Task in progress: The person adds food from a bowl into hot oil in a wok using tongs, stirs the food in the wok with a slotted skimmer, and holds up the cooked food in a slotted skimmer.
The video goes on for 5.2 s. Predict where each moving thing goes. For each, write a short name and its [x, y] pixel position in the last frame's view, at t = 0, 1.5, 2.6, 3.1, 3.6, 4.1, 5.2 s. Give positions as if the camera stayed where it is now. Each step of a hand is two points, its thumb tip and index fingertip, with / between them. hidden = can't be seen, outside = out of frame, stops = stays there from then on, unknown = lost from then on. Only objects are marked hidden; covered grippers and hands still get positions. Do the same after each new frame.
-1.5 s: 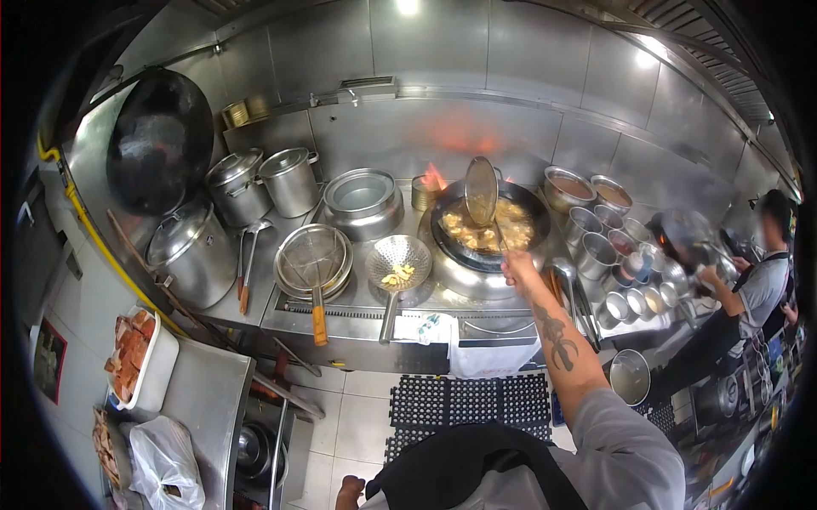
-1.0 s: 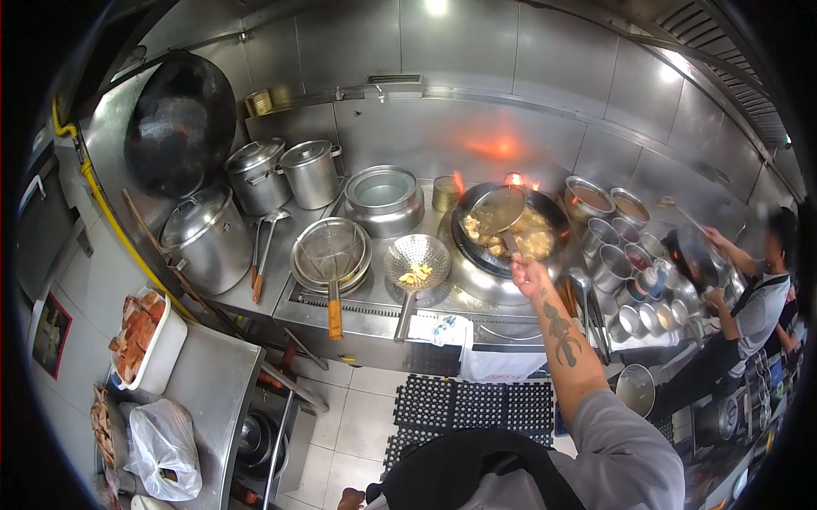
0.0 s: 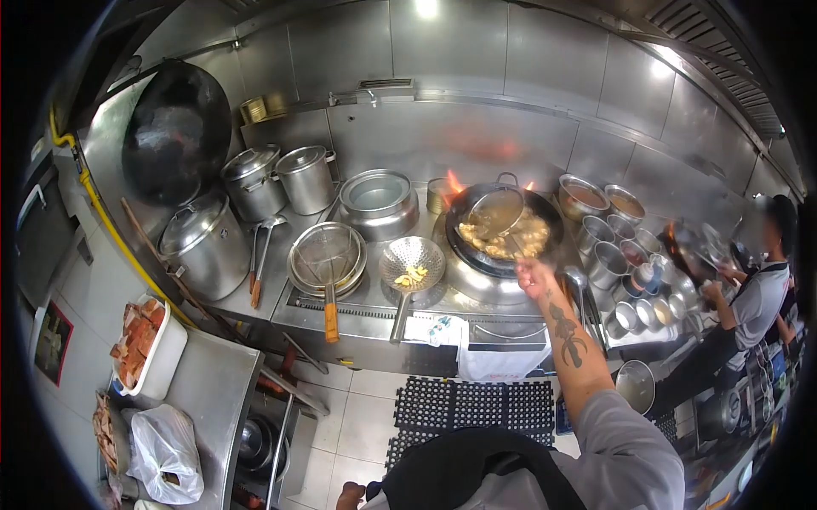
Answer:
wire mesh skimmer: [497, 213] [492, 215] [435, 213] [398, 184] [495, 190] [498, 196] [485, 203]
left hand: [364, 490]/[360, 492] [362, 487]/[359, 489] [347, 494]/[342, 494] [322, 480]/[316, 480] [339, 476]/[333, 475] [351, 479]/[345, 480] [345, 480]/[342, 482]
right hand: [523, 260]/[520, 260] [518, 265]/[512, 264] [477, 287]/[471, 285] [424, 240]/[424, 239] [509, 249]/[505, 256] [519, 252]/[518, 258] [507, 252]/[504, 253]

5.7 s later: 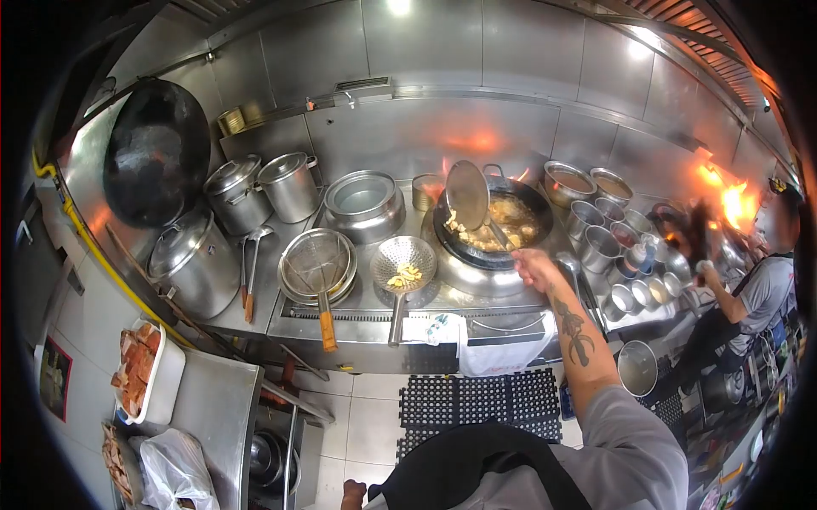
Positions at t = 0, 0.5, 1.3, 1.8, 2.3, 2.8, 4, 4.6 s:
wire mesh skimmer: [467, 196] [458, 190] [468, 200] [447, 189] [520, 202] [516, 211] [535, 215] [534, 215]
right hand: [519, 254]/[514, 257] [497, 243]/[495, 247] [506, 261]/[501, 262] [504, 266]/[497, 266] [548, 260]/[546, 268] [553, 267]/[552, 272] [559, 261]/[555, 262] [565, 278]/[559, 277]

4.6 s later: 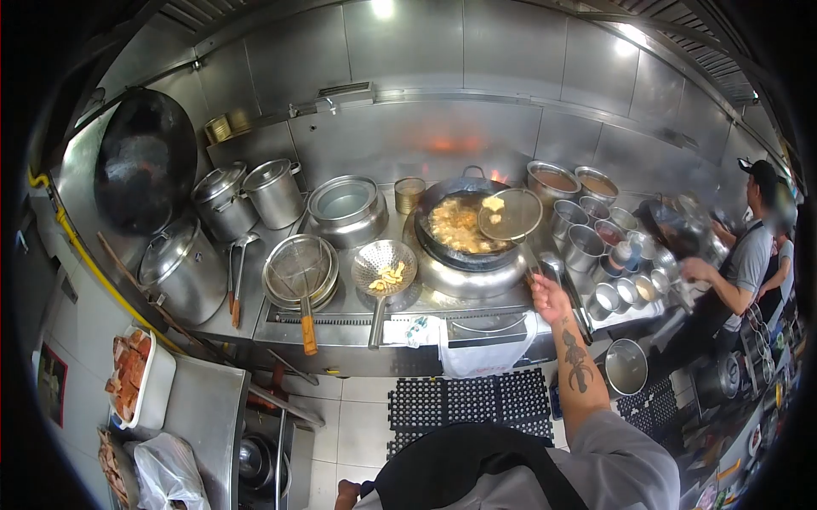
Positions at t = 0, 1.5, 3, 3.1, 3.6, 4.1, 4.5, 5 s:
wire mesh skimmer: [509, 215] [442, 203] [486, 204] [488, 200] [463, 211] [459, 216] [447, 215] [459, 199]
right hand: [543, 278]/[536, 277] [506, 274]/[498, 271] [518, 267]/[518, 277] [521, 266]/[520, 276] [527, 277]/[521, 280] [529, 282]/[522, 283] [519, 280]/[512, 281] [518, 268]/[513, 272]

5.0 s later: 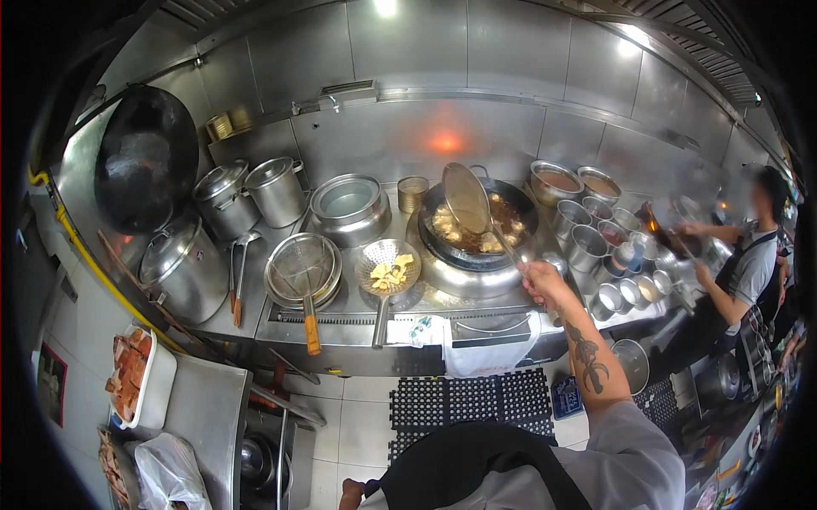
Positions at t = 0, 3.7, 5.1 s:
wire mesh skimmer: [466, 199] [486, 201] [483, 226]

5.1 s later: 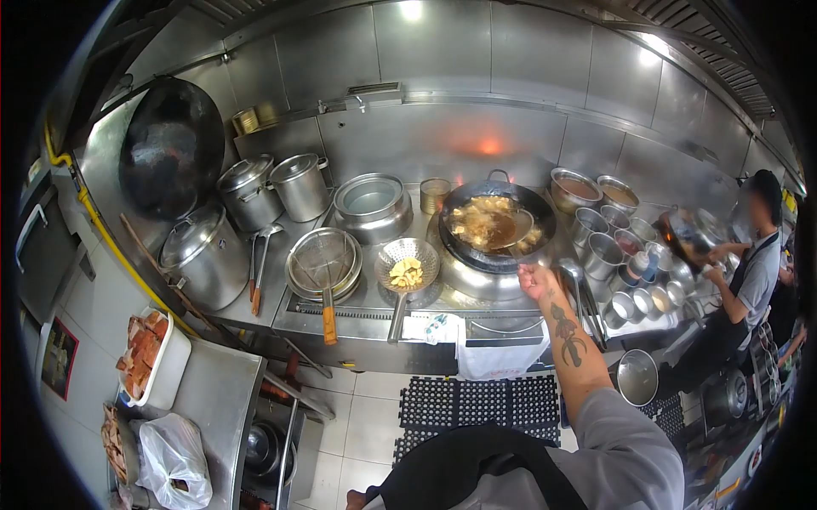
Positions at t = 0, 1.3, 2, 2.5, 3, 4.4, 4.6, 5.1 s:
right hand: [525, 266]/[523, 267] [508, 263]/[507, 262] [498, 258]/[496, 257] [498, 257]/[497, 255] [498, 261]/[495, 262] [540, 476]/[541, 480] [545, 473]/[543, 473] [542, 452]/[541, 460]

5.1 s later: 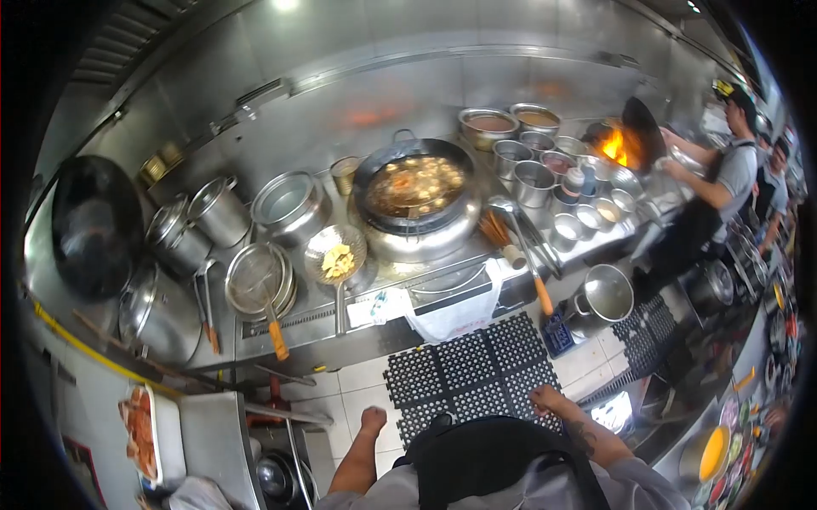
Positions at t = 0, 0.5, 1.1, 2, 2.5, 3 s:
perforated steel skimmer: [336, 255] [336, 255] [336, 255] [322, 230] [487, 211] [692, 453]
left hand: [384, 411]/[384, 414] [427, 326]/[422, 326] [430, 344]/[443, 343] [313, 303]/[316, 299] [438, 342]/[443, 350] [640, 500]/[648, 494]
right hand: [531, 398]/[533, 405] [500, 385]/[500, 380] [450, 336]/[449, 331] [481, 394]/[481, 385] [537, 445]/[538, 436] outside

